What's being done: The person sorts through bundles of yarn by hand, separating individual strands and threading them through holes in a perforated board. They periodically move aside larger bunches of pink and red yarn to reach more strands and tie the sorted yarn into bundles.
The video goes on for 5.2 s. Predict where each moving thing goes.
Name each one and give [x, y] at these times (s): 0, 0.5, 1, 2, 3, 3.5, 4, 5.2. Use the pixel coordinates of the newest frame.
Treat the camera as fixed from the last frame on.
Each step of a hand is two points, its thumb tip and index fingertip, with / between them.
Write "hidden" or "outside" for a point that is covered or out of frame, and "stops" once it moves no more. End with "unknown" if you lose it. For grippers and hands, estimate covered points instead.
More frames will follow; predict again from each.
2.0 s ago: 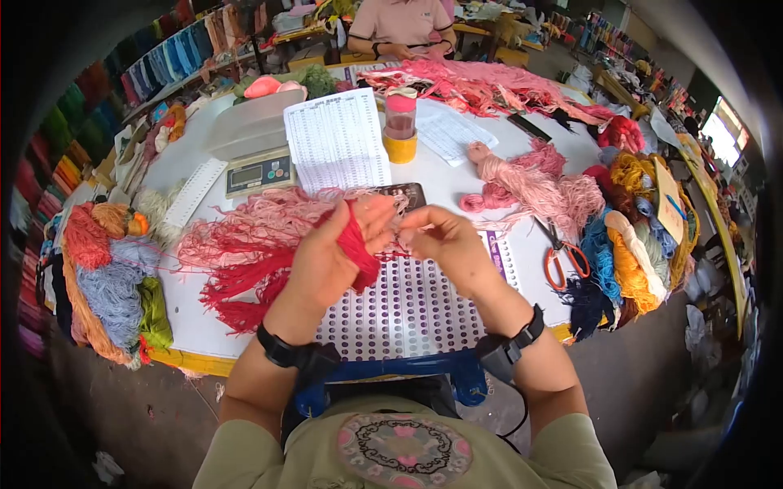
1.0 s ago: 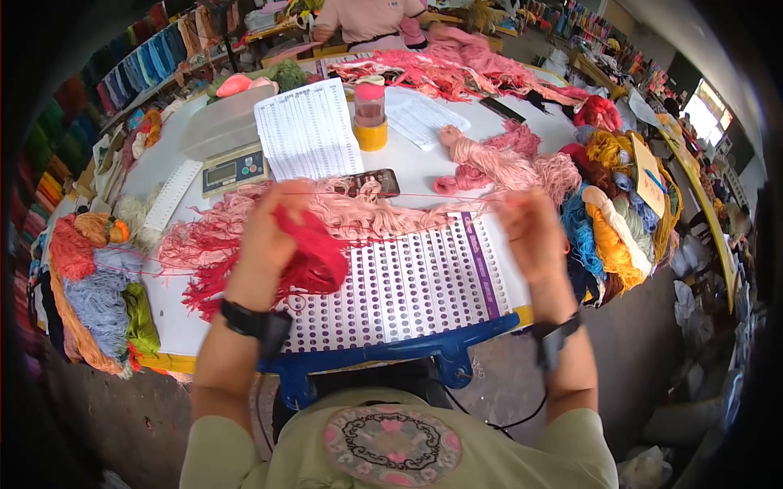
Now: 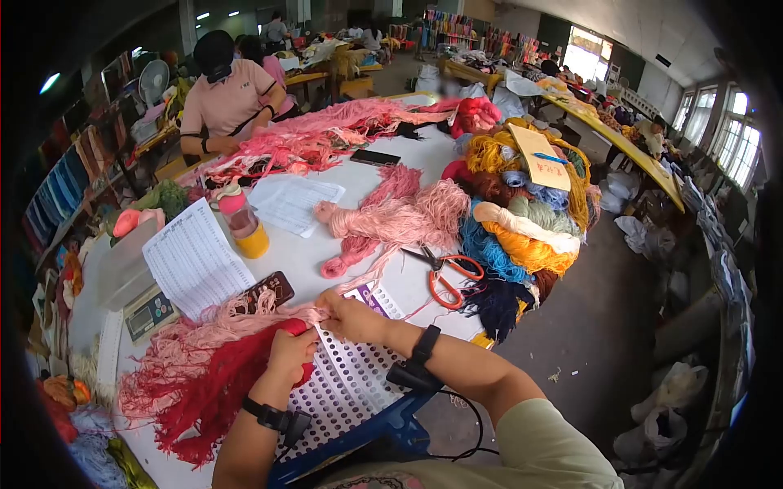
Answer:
crimson red yarn bundle: [232, 373] [228, 377] [225, 391] [187, 431] [228, 383] [236, 375] [241, 373] [208, 391]
left hand: [318, 330]/[310, 335] [292, 329]/[294, 329] [292, 334]/[291, 348] [207, 364]/[231, 320] [325, 335]/[325, 333] [330, 333]/[329, 335] [331, 326]/[331, 332] [159, 336]/[166, 338]
right hand: [324, 320]/[319, 306] [325, 329]/[316, 316] [321, 327]/[316, 317] [271, 367]/[268, 365] [335, 321]/[334, 315] [335, 321]/[335, 319] [337, 320]/[340, 317] [335, 337]/[337, 327]

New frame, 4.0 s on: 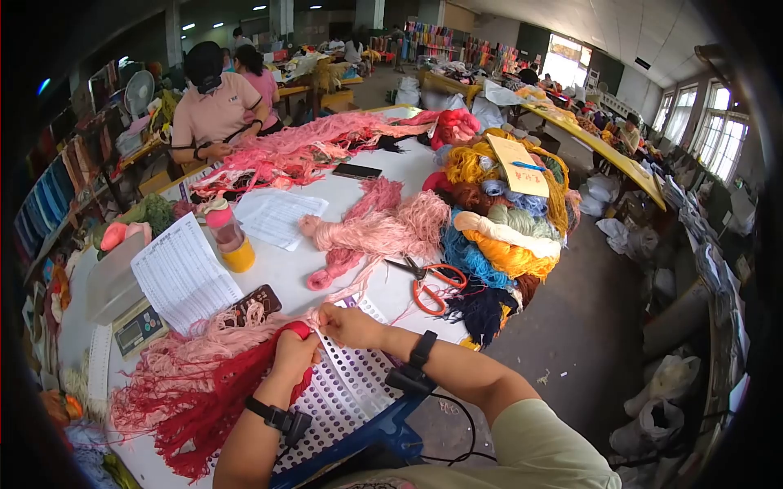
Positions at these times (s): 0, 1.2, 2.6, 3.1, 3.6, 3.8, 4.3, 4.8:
crimson red yarn bundle: [232, 385] [201, 404] [215, 405] [227, 386] [227, 388] [234, 392] [232, 392] [228, 387]
left hand: [319, 337]/[320, 343] [150, 350]/[158, 351] [282, 329]/[290, 331] [324, 330]/[326, 334] [317, 330]/[329, 327] [338, 330]/[343, 332] [194, 334]/[202, 342] [157, 317]/[166, 318]
right hand: [325, 330]/[328, 328] [324, 348]/[325, 337] [360, 303]/[352, 305] [332, 324]/[335, 321] [332, 330]/[331, 326] [333, 325]/[328, 318] [333, 343]/[335, 333] [336, 344]/[332, 331]

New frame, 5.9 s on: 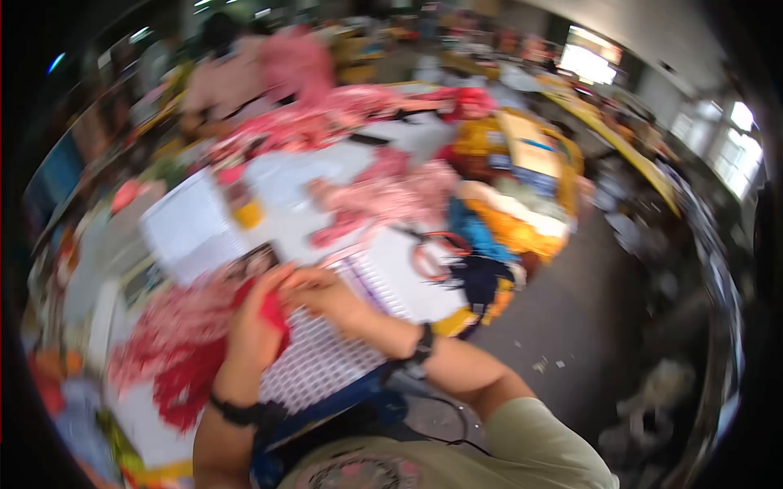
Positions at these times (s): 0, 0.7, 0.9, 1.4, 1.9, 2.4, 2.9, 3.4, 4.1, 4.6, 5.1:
crimson red yarn bundle: [210, 357] [204, 365] [210, 361] [208, 360] [195, 340] [231, 330] [232, 334] [230, 333] [219, 346] [241, 324] [176, 340]
left hand: [269, 282]/[287, 267] [247, 274]/[267, 276] [284, 301]/[296, 309] [280, 281]/[298, 274] [253, 267]/[264, 265] [335, 279]/[336, 279] [337, 282]/[336, 283] [331, 279]/[343, 271] [296, 285]/[299, 290] [215, 250]/[219, 254] [186, 267]/[222, 264]
right hand: [288, 295]/[285, 294] [364, 237]/[364, 237] [360, 242]/[357, 245] [334, 269]/[330, 268] [403, 227]/[400, 228] [343, 275]/[346, 271] [342, 275]/[347, 273] [336, 274]/[338, 272] [335, 295]/[332, 280] [346, 290]/[342, 274] [283, 286]/[283, 281]

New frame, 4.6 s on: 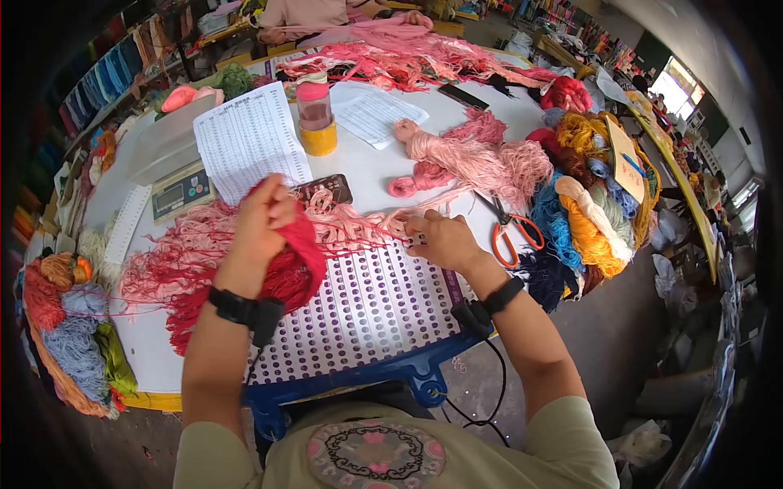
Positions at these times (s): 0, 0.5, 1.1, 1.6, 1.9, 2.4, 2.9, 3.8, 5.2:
crimson red yarn bundle: [289, 267] [201, 286] [233, 306] [238, 264] [278, 265] [283, 266] [278, 270] [272, 284] [108, 379]
left hand: [276, 175]/[280, 181] [240, 193]/[288, 196] [282, 203]/[305, 209] [335, 193]/[348, 194] [420, 238]/[416, 243] [419, 233]/[420, 238] [422, 226]/[427, 228] [268, 221]/[274, 236] [102, 340]/[138, 364]
right hand: [415, 253]/[416, 234] [356, 237]/[357, 231] [411, 222]/[400, 222] [482, 211]/[476, 205] [432, 230]/[435, 232] [432, 229]/[435, 233] [431, 235]/[434, 228] [416, 250]/[415, 241] [113, 333]/[88, 324]

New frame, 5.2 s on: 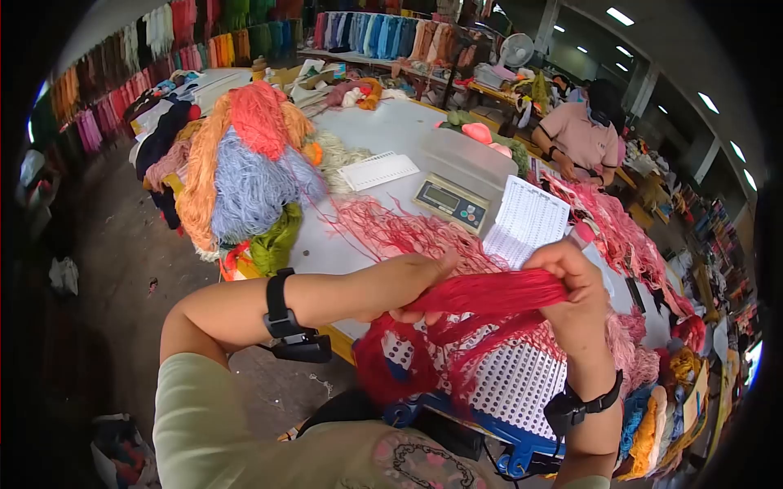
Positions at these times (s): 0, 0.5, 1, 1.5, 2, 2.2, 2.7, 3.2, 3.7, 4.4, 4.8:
crimson red yarn bundle: [471, 300] [420, 275] [438, 319] [487, 328] [610, 312] [653, 280] [619, 319] [614, 326] stops
coral pink yarn bundle: [258, 119] [258, 119] [258, 119] [258, 119] [258, 119] [258, 119] [258, 119] [258, 119] [269, 112] [225, 148] [262, 155]
left hand: [459, 264]/[454, 305] [394, 230]/[448, 200] [421, 327]/[421, 321] [500, 329]/[516, 303] [456, 342]/[460, 334] [442, 323]/[447, 322] [433, 319]/[437, 320] [337, 227]/[340, 196] [272, 88]/[252, 79] [213, 175]/[220, 157] [263, 144]/[272, 117]
right hand: [527, 287]/[527, 266] [458, 287]/[457, 288] [493, 320]/[492, 320] [503, 355]/[508, 320] [716, 252]/[705, 234] [723, 220]/[720, 212] [611, 326]/[617, 315] [518, 331]/[525, 299] [490, 355]/[501, 326] [492, 360]/[500, 335] [492, 360]/[500, 334]

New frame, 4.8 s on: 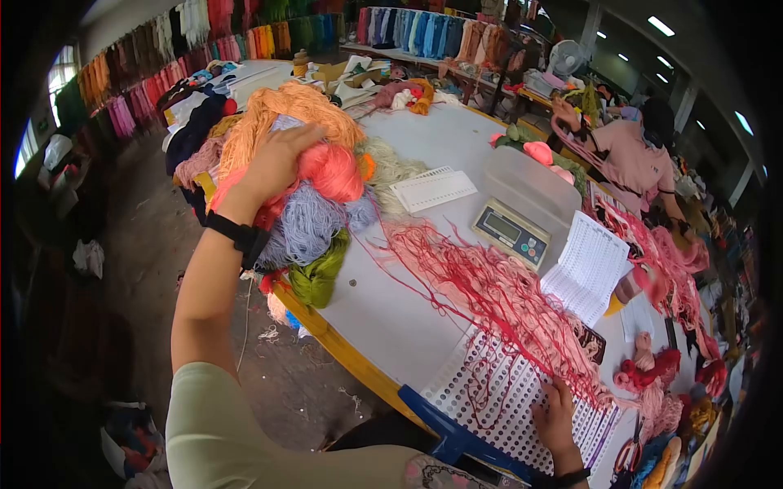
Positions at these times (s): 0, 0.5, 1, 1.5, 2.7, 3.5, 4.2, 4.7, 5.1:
coral pink yarn bundle: [306, 171] [274, 197] [441, 398] [440, 430] [449, 406] [279, 442] [419, 344] [439, 360] [441, 363]
left hand: [309, 160]/[319, 128] [262, 198]/[251, 164] [465, 428]/[482, 402] [448, 399]/[465, 370] [496, 395]/[501, 375] [66, 389]/[89, 254] [466, 326]/[481, 315] [492, 351]/[505, 345] [494, 353]/[508, 342]
right hand: [536, 410]/[548, 386] [543, 417]/[556, 380] [490, 423]/[504, 389] [491, 440]/[507, 405] [529, 400]/[539, 337] [512, 391]/[495, 380] [502, 332]/[501, 328] [510, 362]/[507, 356] [501, 364]/[498, 360]

